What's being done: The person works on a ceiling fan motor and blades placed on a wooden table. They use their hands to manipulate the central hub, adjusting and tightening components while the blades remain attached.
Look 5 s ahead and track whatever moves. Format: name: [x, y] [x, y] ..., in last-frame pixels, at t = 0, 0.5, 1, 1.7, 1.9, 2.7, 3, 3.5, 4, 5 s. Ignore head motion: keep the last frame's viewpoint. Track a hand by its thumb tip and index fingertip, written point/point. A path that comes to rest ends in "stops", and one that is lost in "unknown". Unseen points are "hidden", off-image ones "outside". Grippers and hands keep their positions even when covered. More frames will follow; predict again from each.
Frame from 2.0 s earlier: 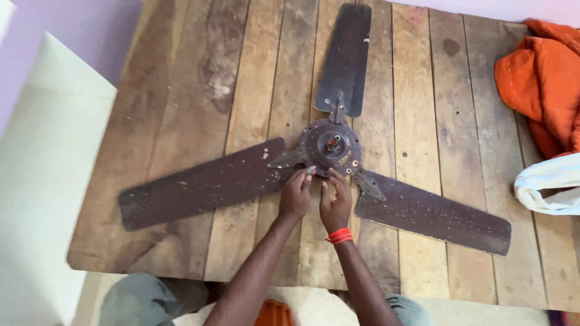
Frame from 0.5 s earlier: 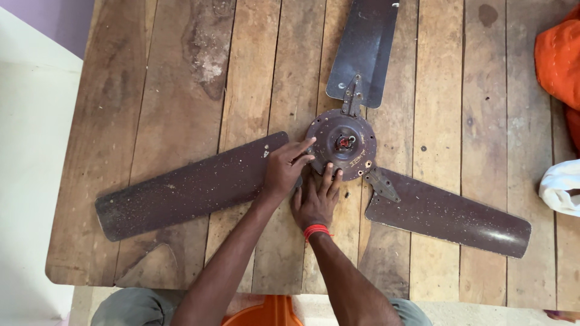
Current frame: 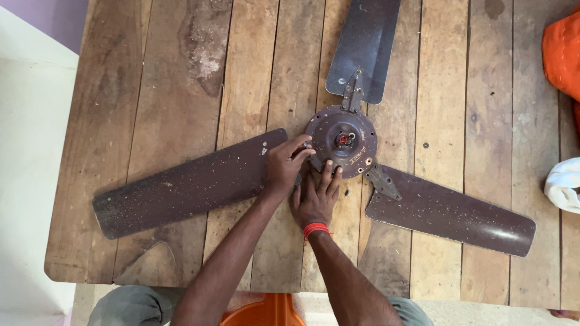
small screwdriver: [305, 147] [312, 149] [315, 149] [313, 150] [312, 150] [312, 152] [312, 150] [313, 152] [317, 145] [315, 146]
left hand: [314, 150]/[309, 135] [314, 153]/[319, 140] [316, 152]/[318, 142] [317, 151]/[314, 144] [317, 150]/[314, 143] [317, 155]/[316, 147] [316, 153]/[316, 142] [319, 153]/[317, 146] [323, 147]/[325, 138] [320, 149]/[322, 138]

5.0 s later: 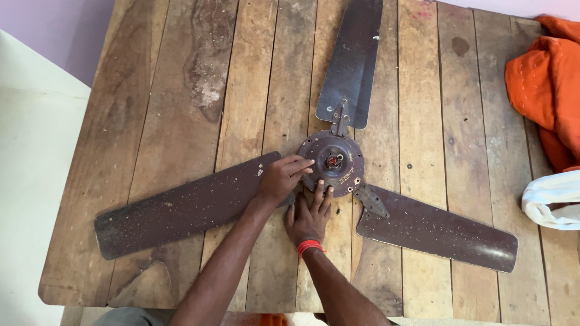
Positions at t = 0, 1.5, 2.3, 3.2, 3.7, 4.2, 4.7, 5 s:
small screwdriver: [304, 168] [305, 172] [295, 157] [299, 159] hidden hidden hidden hidden
left hand: [310, 170]/[312, 160] [306, 174]/[311, 165] [297, 159]/[297, 150] [295, 158]/[304, 153] [302, 158]/[297, 161] [301, 162]/[296, 159] [297, 161]/[292, 161] [292, 173]/[284, 162]

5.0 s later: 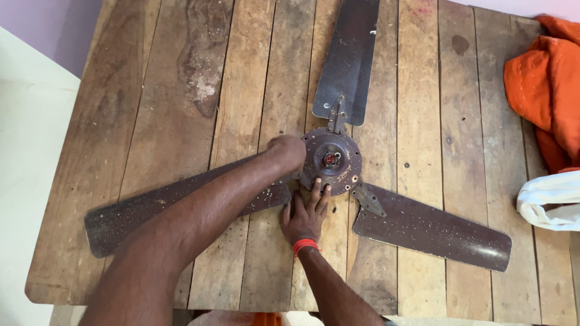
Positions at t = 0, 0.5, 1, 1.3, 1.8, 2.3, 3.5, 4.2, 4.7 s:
left hand: [289, 171]/[281, 160] [306, 153]/[310, 151] [305, 163]/[302, 156] [307, 163]/[308, 154] [298, 157]/[301, 150] [307, 161]/[309, 151] [304, 159]/[303, 153] [301, 157]/[307, 150] [297, 155]/[306, 144]

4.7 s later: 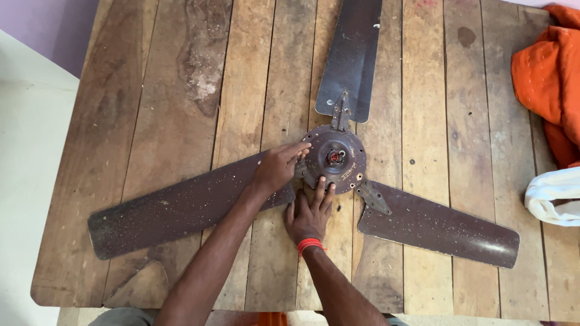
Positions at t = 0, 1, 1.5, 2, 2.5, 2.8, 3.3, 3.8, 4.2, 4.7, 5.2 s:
small screwdriver: [301, 152] [300, 170] [301, 171] [308, 175] [307, 168] stops
left hand: [299, 153]/[309, 141] [298, 168]/[303, 161] [301, 170]/[304, 164] [310, 178]/[309, 171] [312, 172]/[308, 164] [303, 175]/[308, 164] stops

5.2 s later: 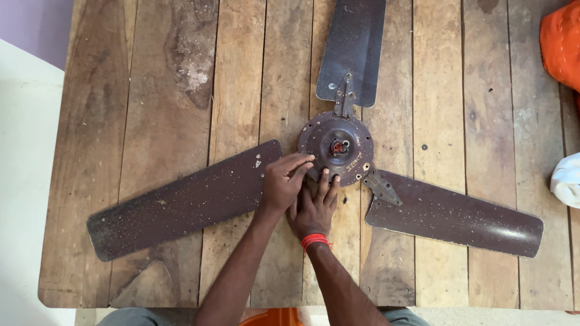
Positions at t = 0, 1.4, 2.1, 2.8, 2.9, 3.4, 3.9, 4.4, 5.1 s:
small screwdriver: [308, 161] [308, 167] [309, 164] [305, 165] [306, 166] [298, 150] [301, 149] [304, 150] [300, 153]
left hand: [309, 163]/[311, 154] [316, 170]/[311, 162] [309, 167]/[312, 158] [306, 167]/[308, 159] [307, 169]/[307, 161] [300, 153]/[297, 143] [303, 154]/[302, 142] [309, 153]/[307, 145] [306, 157]/[302, 146]

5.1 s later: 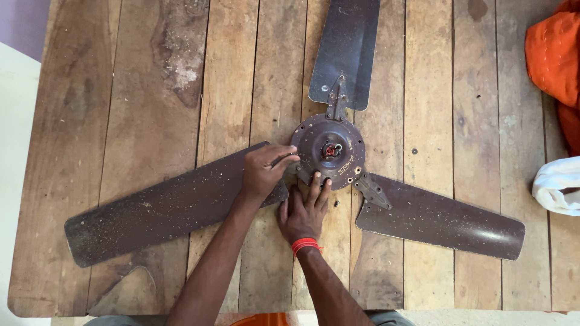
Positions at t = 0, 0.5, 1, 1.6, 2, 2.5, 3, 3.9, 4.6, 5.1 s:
small screwdriver: [292, 154] [287, 146] [290, 146] [295, 149] [296, 149] [301, 148] [298, 151] [293, 146] [303, 151] [297, 150]
left hand: [297, 158]/[294, 147] [294, 149]/[291, 139] [292, 149]/[292, 138] [292, 152]/[297, 141] [290, 154]/[302, 140] [306, 154]/[306, 138] [298, 154]/[301, 147] [291, 152]/[297, 136] [304, 158]/[309, 147] [303, 160]/[303, 142]

